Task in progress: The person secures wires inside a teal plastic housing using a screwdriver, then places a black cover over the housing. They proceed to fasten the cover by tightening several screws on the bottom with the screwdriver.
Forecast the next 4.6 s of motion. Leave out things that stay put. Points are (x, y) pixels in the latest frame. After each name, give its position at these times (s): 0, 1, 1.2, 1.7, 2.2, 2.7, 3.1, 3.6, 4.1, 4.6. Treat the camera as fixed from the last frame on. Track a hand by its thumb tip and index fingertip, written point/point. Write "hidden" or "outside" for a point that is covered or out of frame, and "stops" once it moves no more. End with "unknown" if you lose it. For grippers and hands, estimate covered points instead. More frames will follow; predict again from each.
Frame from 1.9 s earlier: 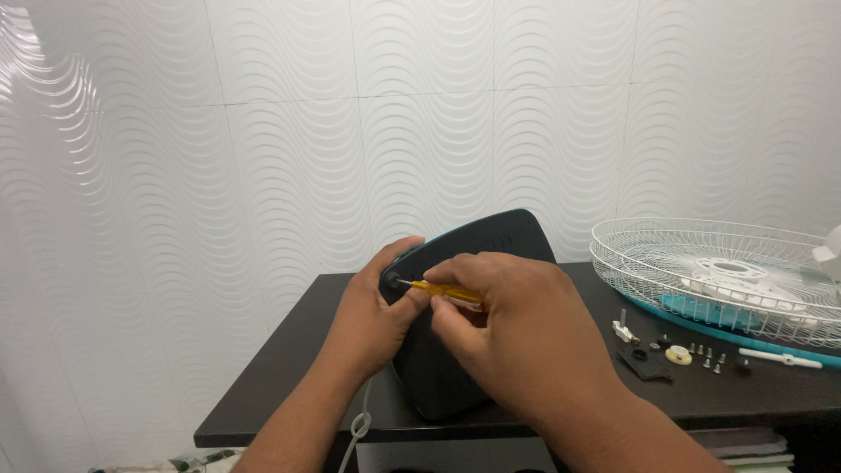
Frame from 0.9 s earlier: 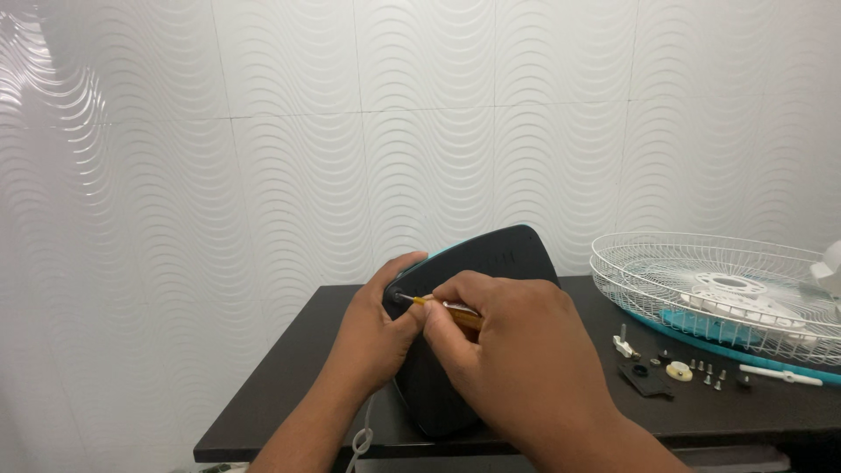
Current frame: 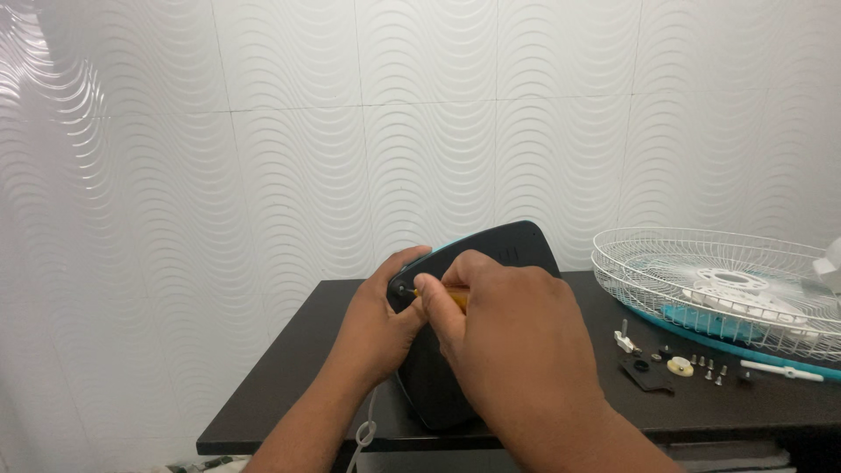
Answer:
yellow-handled screwdriver: (451, 298) (438, 292) (450, 287) (444, 281) (444, 278) (442, 289) (436, 287) (441, 287) (446, 287) (449, 288)
right hand: (421, 283)/(450, 302) (419, 307)/(438, 289) (424, 290)/(445, 291) (429, 292)/(452, 282) (437, 292)/(453, 280) (420, 301)/(438, 285) (431, 298)/(450, 288) (430, 290)/(464, 307) (430, 303)/(447, 290) (434, 301)/(437, 280)

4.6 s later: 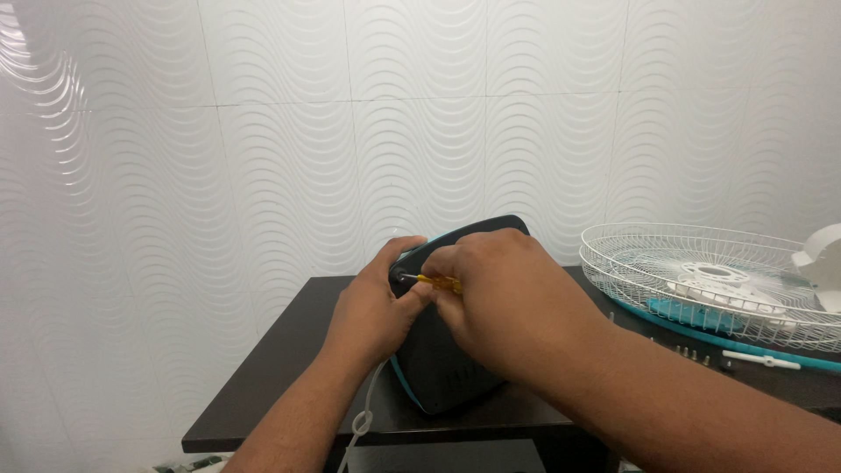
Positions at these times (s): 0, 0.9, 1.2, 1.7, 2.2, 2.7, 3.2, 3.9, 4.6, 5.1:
yellow-handled screwdriver: (438, 281) hidden hidden hidden hidden hidden hidden (411, 282) (422, 275) (420, 275)
right hand: (422, 295)/(426, 273) (444, 299)/(425, 287) (425, 284)/(426, 286) (427, 308)/(425, 297) (433, 321)/(429, 306) (428, 302)/(412, 273) (428, 289)/(435, 282) (428, 289)/(443, 301) (436, 271)/(448, 272) (436, 280)/(429, 275)

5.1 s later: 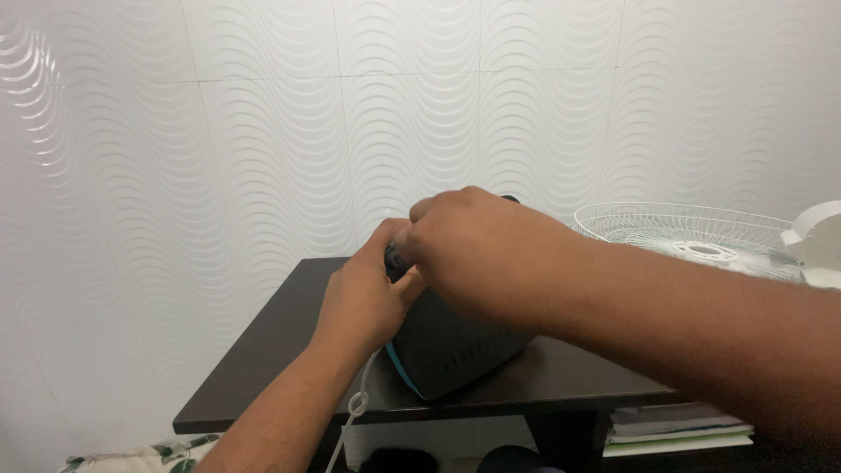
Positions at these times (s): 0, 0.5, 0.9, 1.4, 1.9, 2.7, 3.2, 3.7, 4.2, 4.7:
yellow-handled screwdriver: (408, 258) (406, 258) (404, 259) (474, 259) (519, 338) (517, 325) (533, 321) (773, 318) (750, 323) (742, 324)
teal fan base with black cover: (461, 300) (460, 301) (460, 299) (454, 291) (448, 288) (445, 278) (444, 277) stops
left hand: (432, 269)/(411, 233) (432, 272)/(409, 233) (429, 274)/(412, 233) (417, 256)/(404, 228) (407, 253)/(373, 225) (392, 361)/(374, 347) (397, 334)/(363, 307) (397, 315)/(377, 302) (396, 318)/(374, 307) (396, 317)/(373, 310)
right hand: (424, 263)/(417, 258) (421, 272)/(418, 256) (418, 259)/(434, 275) (475, 267)/(480, 287) (500, 342)/(511, 356) (508, 338)/(515, 356) (526, 331)/(519, 339) (737, 333)/(733, 314) (718, 345)/(718, 322) (718, 343)/(717, 335)

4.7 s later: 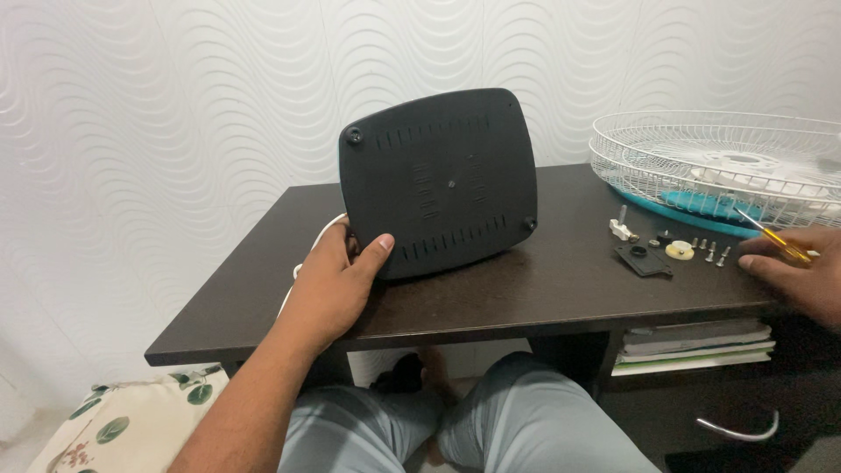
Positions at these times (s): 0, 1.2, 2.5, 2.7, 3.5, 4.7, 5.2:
yellow-handled screwdriver: (778, 240) (531, 212) (427, 261) (425, 262) (425, 260) (425, 260) (435, 257)
teal fan base with black cover: (439, 184) (440, 184) (450, 190) stops
left hand: (387, 238)/(363, 232) (371, 223)/(375, 235) (379, 227)/(390, 249) (380, 234)/(392, 240) (379, 238)/(385, 221) (392, 278)/(392, 233) (395, 282)/(391, 236)
right hand: (747, 261)/(746, 253) (510, 228)/(497, 228) (411, 287)/(413, 282) (414, 286)/(415, 281) (412, 280)/(411, 271) (405, 275)/(427, 290) (454, 263)/(443, 269)

